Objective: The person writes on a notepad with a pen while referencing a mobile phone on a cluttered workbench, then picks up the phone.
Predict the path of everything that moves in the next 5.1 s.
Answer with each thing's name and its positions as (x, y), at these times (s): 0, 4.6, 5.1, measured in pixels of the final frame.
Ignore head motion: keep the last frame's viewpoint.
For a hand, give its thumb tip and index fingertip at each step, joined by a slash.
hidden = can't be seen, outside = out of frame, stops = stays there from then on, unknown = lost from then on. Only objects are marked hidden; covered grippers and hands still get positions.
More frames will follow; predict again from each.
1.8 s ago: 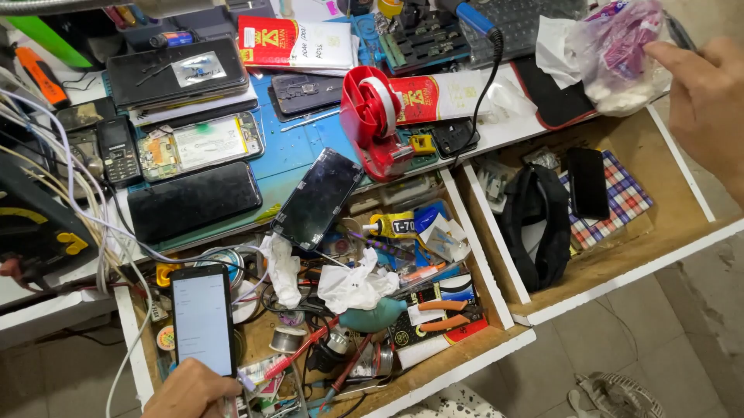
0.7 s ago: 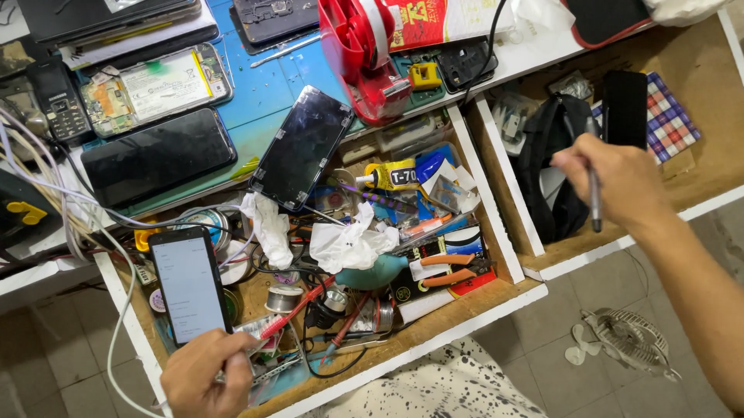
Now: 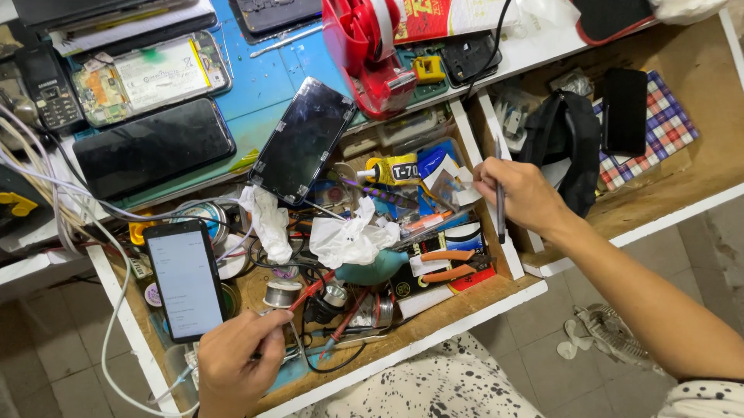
ballpoint pen: (500, 193) outside outside
right hand: (478, 185)/(491, 188) outside unknown

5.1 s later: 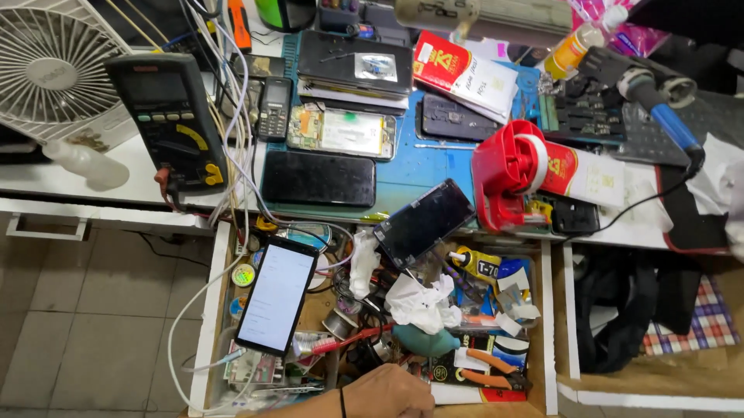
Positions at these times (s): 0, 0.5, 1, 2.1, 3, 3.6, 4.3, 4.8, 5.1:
ballpoint pen: (619, 57) (648, 169) (690, 334) (479, 333) (495, 350) (548, 324) (472, 209) (506, 220) (454, 203)
yellow sheet of white labels: outside (578, 34) (627, 107) (418, 223) (430, 236) (433, 249) (410, 254) (414, 214) (410, 217)
detached black phone screen: (423, 223) (423, 223) (435, 191) (306, 165) stops
left hand: (429, 414)/outside (429, 292)/(433, 281) (427, 210)/(451, 149) (260, 261)/(249, 222) (280, 269)/(266, 233) (417, 283)/(412, 281) (357, 264)/(354, 255) (371, 227)/(370, 227) (367, 229)/(364, 224)

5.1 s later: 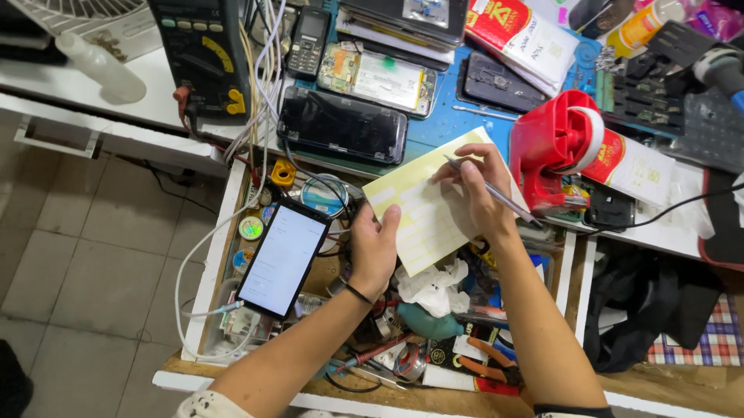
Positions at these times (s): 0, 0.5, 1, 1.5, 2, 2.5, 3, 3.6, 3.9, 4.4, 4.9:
ballpoint pen: (493, 192) (492, 189) (493, 187) (493, 185) (497, 186) (500, 173) (519, 176) (493, 197) (489, 197) stops
left hand: (395, 207)/(391, 201) (286, 281)/(245, 234) (288, 295)/(290, 246) (240, 239)/(255, 201) (244, 255)/(271, 224) (471, 255)/(459, 206) (442, 234)/(436, 191) (409, 227)/(423, 183) (401, 228)/(420, 175) stops
right hand: (460, 161)/(455, 152) (460, 159)/(455, 155) (461, 160)/(454, 155) (462, 160)/(454, 155) (465, 157)/(458, 152) (462, 154)/(467, 144) (464, 165)/(467, 156) (438, 191)/(442, 189) (437, 193)/(441, 192) stops

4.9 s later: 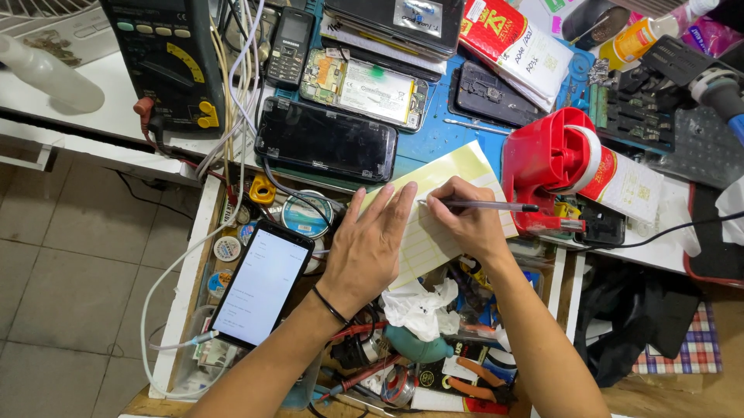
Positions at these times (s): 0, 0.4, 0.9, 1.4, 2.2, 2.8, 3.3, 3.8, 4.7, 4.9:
ballpoint pen: (478, 206) (480, 205) (479, 207) (485, 198) (488, 188) (484, 193) (479, 198) (488, 190) (476, 200) (475, 201)
right hand: (426, 198)/(429, 200) (428, 197)/(431, 198) (429, 198)/(432, 200) (441, 176)/(447, 172) (440, 176)/(441, 172) (434, 186)/(436, 180) (423, 194)/(425, 191) (437, 176)/(441, 175) (423, 191)/(428, 193) (420, 192)/(427, 196)

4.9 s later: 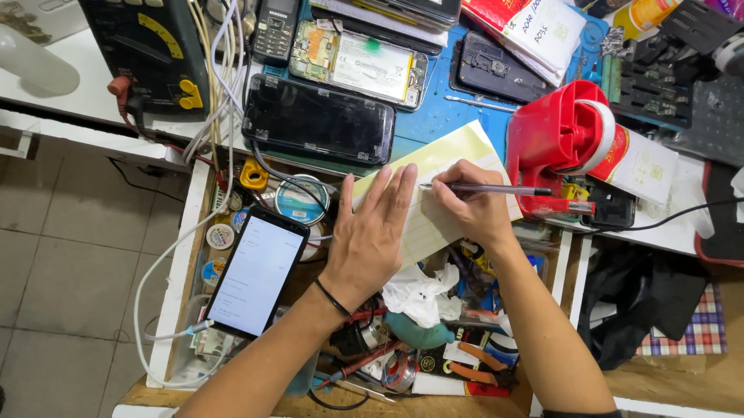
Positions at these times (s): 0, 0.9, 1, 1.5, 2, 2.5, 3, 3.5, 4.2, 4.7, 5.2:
yellow sheet of white labels: (434, 195) (433, 196) (433, 197) (434, 197) (434, 198) (433, 198) (434, 197) (429, 198) (418, 198) (411, 200) (415, 192)
left hand: (388, 224)/(413, 167) (387, 225)/(412, 170) (388, 225)/(413, 171) (388, 226)/(413, 171) (388, 228)/(414, 172) (387, 228)/(413, 171) (387, 226)/(413, 170) (385, 223)/(408, 170) (383, 224)/(398, 175) (373, 224)/(383, 170) (382, 219)/(391, 165)
right hand: (428, 180)/(435, 184) (428, 179)/(433, 186) (432, 180)/(438, 186) (430, 180)/(437, 186) (429, 179)/(435, 184) (429, 182)/(434, 186) (430, 181)/(438, 189) (434, 179)/(439, 185) (434, 161)/(435, 159) (422, 180)/(426, 180) (435, 167)/(435, 170)

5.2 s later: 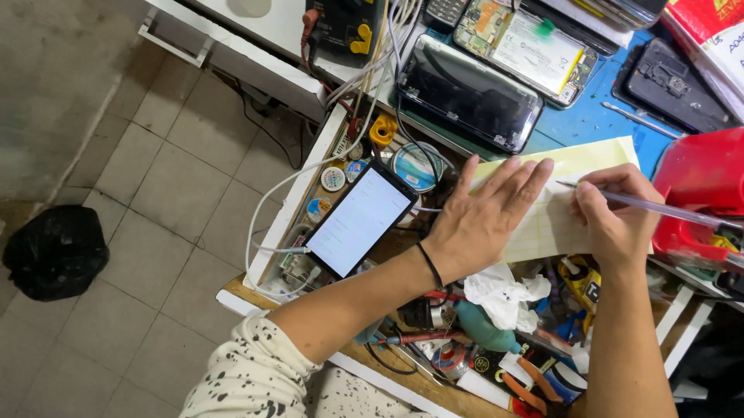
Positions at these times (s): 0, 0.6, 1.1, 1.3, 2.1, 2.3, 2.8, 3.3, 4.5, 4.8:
ballpoint pen: (651, 207) (648, 208) (636, 206) (637, 217) (620, 219) (621, 220) (618, 219) (619, 221) (645, 215) (638, 207)
right hand: (584, 181)/(583, 184) (585, 181)/(584, 184) (581, 176)/(587, 172) (581, 184)/(584, 189) (564, 191)/(568, 196) (564, 191)/(569, 197) (563, 192)/(567, 199) (564, 190)/(569, 199) (587, 176)/(589, 187) (589, 171)/(591, 174)

